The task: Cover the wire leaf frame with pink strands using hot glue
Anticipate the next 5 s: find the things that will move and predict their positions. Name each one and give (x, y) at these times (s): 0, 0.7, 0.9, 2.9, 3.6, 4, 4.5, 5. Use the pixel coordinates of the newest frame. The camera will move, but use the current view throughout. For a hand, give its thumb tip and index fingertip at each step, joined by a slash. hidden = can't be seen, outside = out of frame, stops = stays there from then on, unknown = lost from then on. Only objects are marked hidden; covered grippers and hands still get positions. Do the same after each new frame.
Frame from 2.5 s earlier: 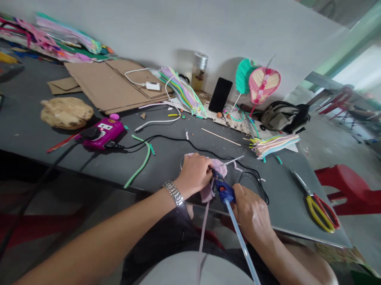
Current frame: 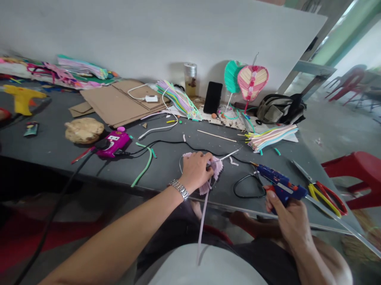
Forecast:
blue hot glue gun: (282, 184) (286, 185) (285, 186) hidden (291, 187) stops
long pink pipe cleaner: (203, 217) (203, 217) (203, 217) (203, 217) (203, 217) (221, 213) (220, 194) (221, 187)
left hand: (209, 168)/(211, 163) (209, 168)/(213, 165) (210, 168)/(213, 165) (211, 170)/(212, 165) (210, 170)/(212, 165) (211, 168)/(212, 166) (212, 168)/(213, 167) (211, 168)/(215, 173)

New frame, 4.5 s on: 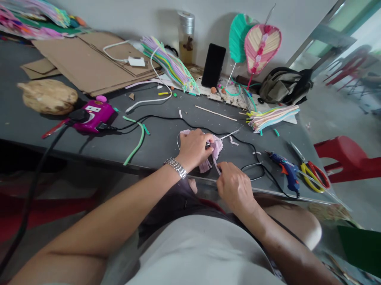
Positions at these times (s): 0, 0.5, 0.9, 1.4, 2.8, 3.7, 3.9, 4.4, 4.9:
long pink pipe cleaner: (219, 173) (220, 165) (219, 164) (221, 166) (224, 168) (224, 168) (225, 169) (227, 169) (228, 170)
left hand: (211, 147)/(212, 146) (210, 147)/(214, 152) (211, 148)/(214, 152) (215, 153)/(215, 154) (218, 164)/(219, 161) (216, 169)/(219, 158) stops
right hand: (226, 176)/(218, 173) (228, 174)/(220, 168) (228, 174)/(219, 169) (228, 173)/(219, 167) (228, 174)/(220, 169) (229, 174)/(221, 168) (230, 174)/(222, 168) (232, 176)/(226, 172) (232, 176)/(226, 172)

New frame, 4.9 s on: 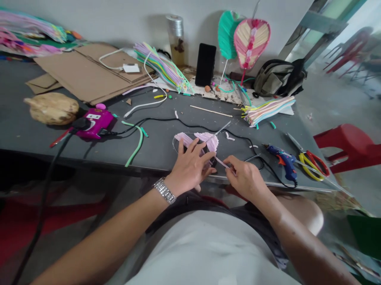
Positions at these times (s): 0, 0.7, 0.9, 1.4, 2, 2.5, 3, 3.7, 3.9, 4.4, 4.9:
blue hot glue gun: (284, 158) (284, 158) (284, 158) (284, 158) (292, 153) (337, 145) (274, 158) (239, 160) stops
long pink pipe cleaner: (224, 165) (225, 165) (224, 165) (234, 180) stops
right hand: (229, 170)/(224, 166) (230, 169)/(224, 168) (230, 169)/(224, 166) (276, 163)/(275, 163) (292, 160)/(294, 164) (332, 156)/(313, 160) (262, 167)/(257, 168) (234, 170)/(236, 172) (233, 169)/(233, 169) (233, 169)/(236, 173) (232, 169)/(238, 175)

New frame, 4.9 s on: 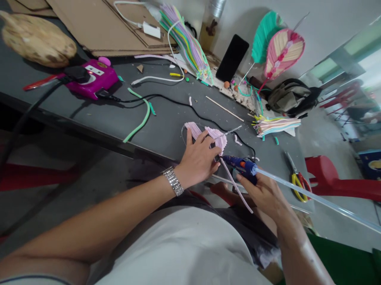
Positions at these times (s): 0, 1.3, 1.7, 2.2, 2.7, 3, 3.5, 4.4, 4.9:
blue hot glue gun: (244, 166) (245, 167) (245, 167) (244, 172) (244, 175) (243, 175) (241, 177) (238, 178) (238, 179)
right hand: (239, 175)/(241, 182) (241, 177)/(242, 183) (240, 178)/(241, 184) (238, 180)/(238, 183) (238, 181)/(239, 184) (238, 181)/(239, 187) (237, 183)/(242, 190) stops

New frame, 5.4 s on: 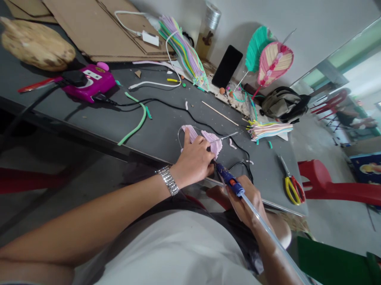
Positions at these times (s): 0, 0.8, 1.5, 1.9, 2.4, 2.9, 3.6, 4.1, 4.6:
blue hot glue gun: (231, 181) (234, 180) (234, 179) (265, 171) (274, 174) stops
long pink pipe cleaner: (224, 183) (224, 183) (224, 183) (224, 183) (224, 183) (224, 183) (233, 194) (243, 153) (239, 147)
right hand: (230, 187)/(234, 193) (230, 185)/(236, 193) (231, 186)/(236, 192) (255, 180)/(252, 180) (275, 177)/(271, 177) (226, 188)/(221, 175) (218, 167)/(215, 168) (217, 156)/(216, 159) (213, 155)/(213, 158)

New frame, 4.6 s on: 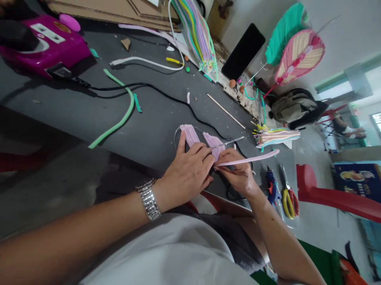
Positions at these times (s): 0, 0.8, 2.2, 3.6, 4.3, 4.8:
wire leaf frame with pink strands: (203, 146) (204, 147) (204, 150) (246, 177) (239, 173) (233, 172)
long pink pipe cleaner: (247, 161) (213, 141) (218, 133) (271, 191) (263, 199) (249, 204)
left hand: (212, 174)/(213, 164) (211, 174)/(215, 164) (205, 175)/(214, 166) (232, 214)/(222, 209) (225, 203)/(216, 202) (218, 194)/(208, 195)
right hand: (215, 165)/(214, 168) (221, 166)/(219, 168) (235, 151)/(226, 146) (251, 216)/(242, 224) (243, 212)/(235, 221) (230, 208)/(228, 208)

